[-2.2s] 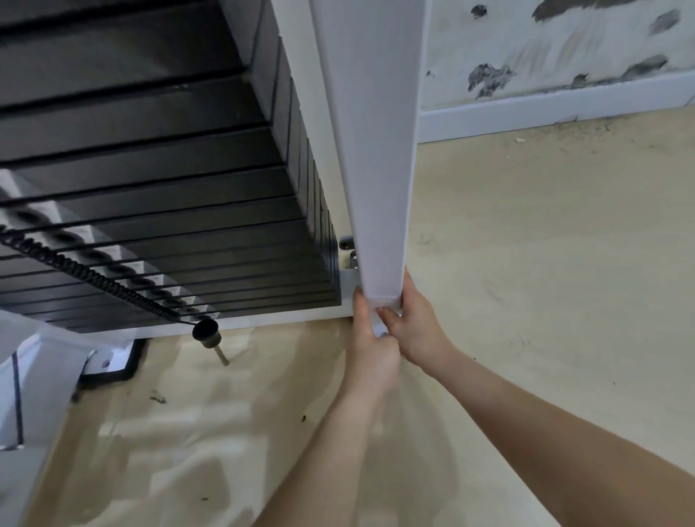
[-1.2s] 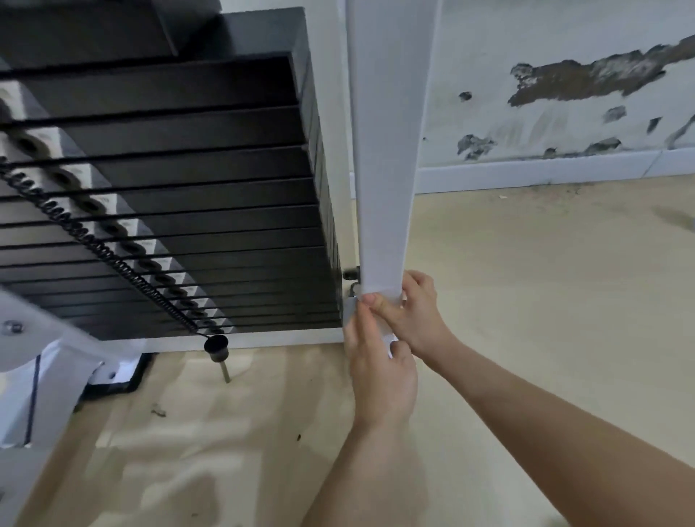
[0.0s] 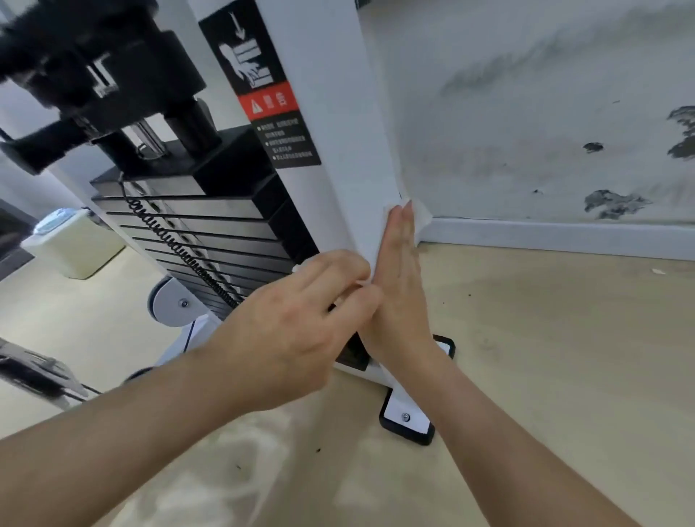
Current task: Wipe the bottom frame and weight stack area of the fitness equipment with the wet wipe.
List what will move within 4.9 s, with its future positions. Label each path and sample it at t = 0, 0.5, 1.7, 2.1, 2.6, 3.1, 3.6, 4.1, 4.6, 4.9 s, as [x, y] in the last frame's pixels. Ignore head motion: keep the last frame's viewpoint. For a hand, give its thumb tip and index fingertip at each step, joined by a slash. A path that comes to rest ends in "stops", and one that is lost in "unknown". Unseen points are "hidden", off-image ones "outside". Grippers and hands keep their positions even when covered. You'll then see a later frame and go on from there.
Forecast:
white wet wipe: [404, 219] [387, 151] [402, 299] [403, 228] [418, 289] hidden hidden hidden [428, 270] [374, 73]
left hand: [325, 306]/[362, 293] [310, 217]/[341, 205] [341, 308]/[362, 295] [340, 254]/[360, 232] [392, 315]/[393, 317] [383, 289]/[387, 236] [413, 315]/[427, 272] [406, 315]/[405, 293] [311, 286]/[335, 266] [280, 250]/[307, 197]
right hand: [339, 265]/[400, 209] [323, 203]/[365, 154] [353, 313]/[412, 274] [348, 263]/[401, 220] [445, 270]/[430, 252] [416, 288]/[418, 280] [431, 332]/[420, 347] [430, 337]/[423, 342] [414, 232]/[412, 240] [322, 136]/[360, 80]

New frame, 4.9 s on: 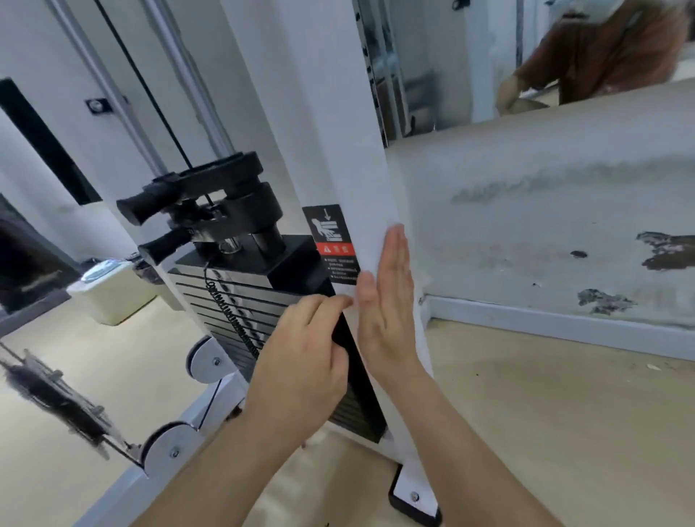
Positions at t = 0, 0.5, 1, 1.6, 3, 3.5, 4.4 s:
white wet wipe: [402, 228] [358, 166] [298, 80] [304, 246] [337, 224] [307, 155] [307, 198]
left hand: [330, 339]/[350, 300] [333, 304]/[354, 244] [292, 272]/[290, 230] [319, 264]/[311, 228] [374, 193]/[304, 174] [365, 192]/[275, 130] [316, 198]/[276, 159]
right hand: [366, 267]/[392, 227] [364, 212]/[390, 176] [269, 163]/[264, 86] [314, 270]/[336, 275] [367, 179]/[365, 188] [355, 197]/[356, 185] [291, 192]/[313, 187]

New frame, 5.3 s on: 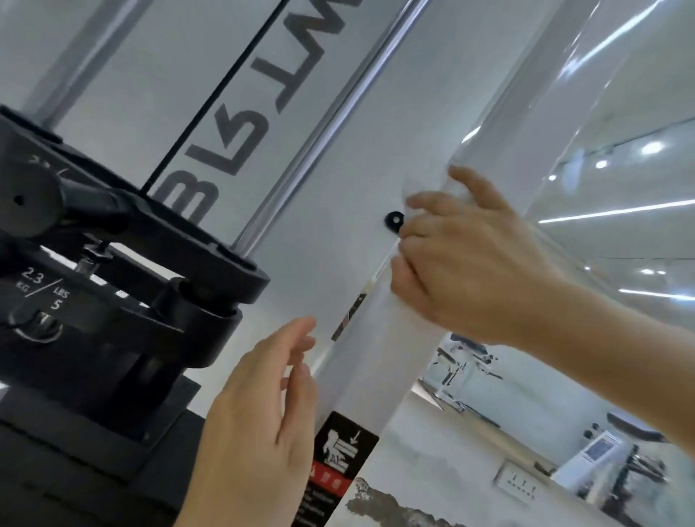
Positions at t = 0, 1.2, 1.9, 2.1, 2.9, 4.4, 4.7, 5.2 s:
white wet wipe: [432, 193] [252, 516] [439, 272] [388, 338] [456, 268] outside outside outside
left hand: [302, 350]/[324, 315] [207, 507]/[213, 440] [402, 425]/[431, 357] [435, 386]/[461, 309] [553, 232]/[567, 192] outside outside outside
right hand: [397, 244]/[424, 264] [247, 494]/[290, 473] [421, 319]/[438, 253] [358, 392]/[368, 321] [474, 246]/[436, 263] outside outside outside

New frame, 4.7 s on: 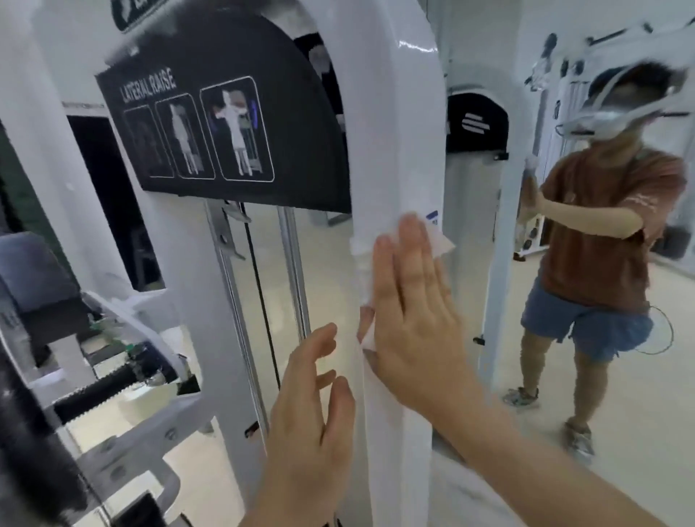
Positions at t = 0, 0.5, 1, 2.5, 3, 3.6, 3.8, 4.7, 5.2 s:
white wet wipe: [400, 250] [366, 268] [385, 308] [384, 390] [392, 506] outside [396, 520] [407, 446] [414, 390]
left hand: [340, 373]/[340, 322] [322, 346]/[334, 311] [358, 323]/[372, 288] [363, 384]/[367, 343] [377, 497]/[383, 464] [391, 525]/[390, 500] [375, 507]/[383, 483] [403, 460]/[401, 465] [411, 441]/[404, 388]
right hand: [370, 297]/[385, 234] [352, 315]/[373, 256] [391, 355]/[364, 293] [396, 401]/[395, 406] [384, 508]/[423, 510] outside outside/[419, 521] [420, 435]/[429, 410] [377, 383]/[434, 335]

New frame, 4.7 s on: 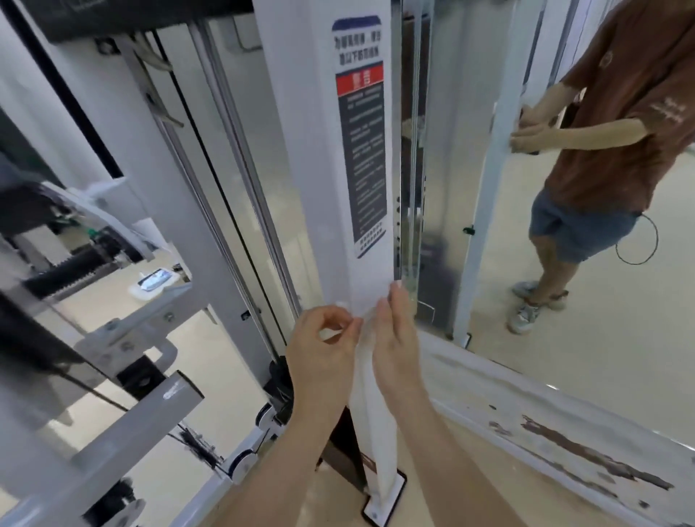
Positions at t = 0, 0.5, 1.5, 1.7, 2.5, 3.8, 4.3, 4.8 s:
white wet wipe: [364, 310] [361, 251] [366, 67] [385, 18] outside outside outside outside
left hand: [357, 320]/[353, 321] [353, 296]/[346, 246] [384, 101]/[332, 38] [409, 23]/outside outside unknown
right hand: [378, 301]/[392, 282] [321, 244]/[391, 200] [375, 51]/[381, 0] [376, 73]/[391, 10] outside outside outside outside

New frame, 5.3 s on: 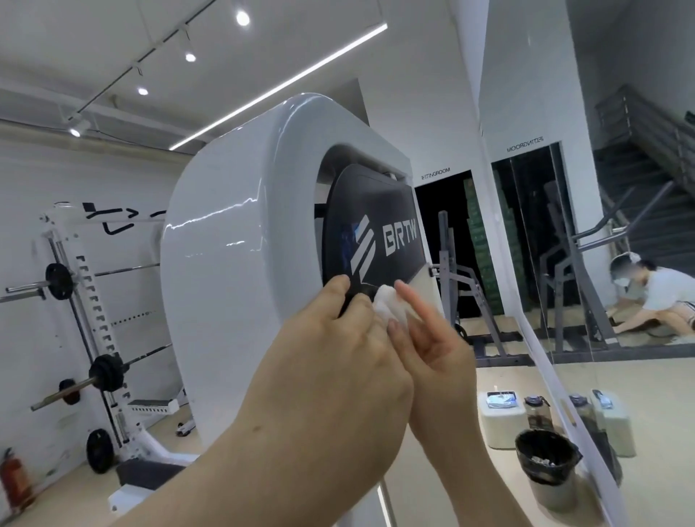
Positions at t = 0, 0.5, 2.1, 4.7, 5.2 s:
white wet wipe: [390, 304] [370, 316] [352, 312] hidden hidden
left hand: [371, 355]/[347, 347] [366, 372]/[362, 358] [377, 355]/[372, 409] unknown
right hand: [383, 316]/[392, 280] [369, 334]/[364, 286] [351, 325]/[350, 316] unknown

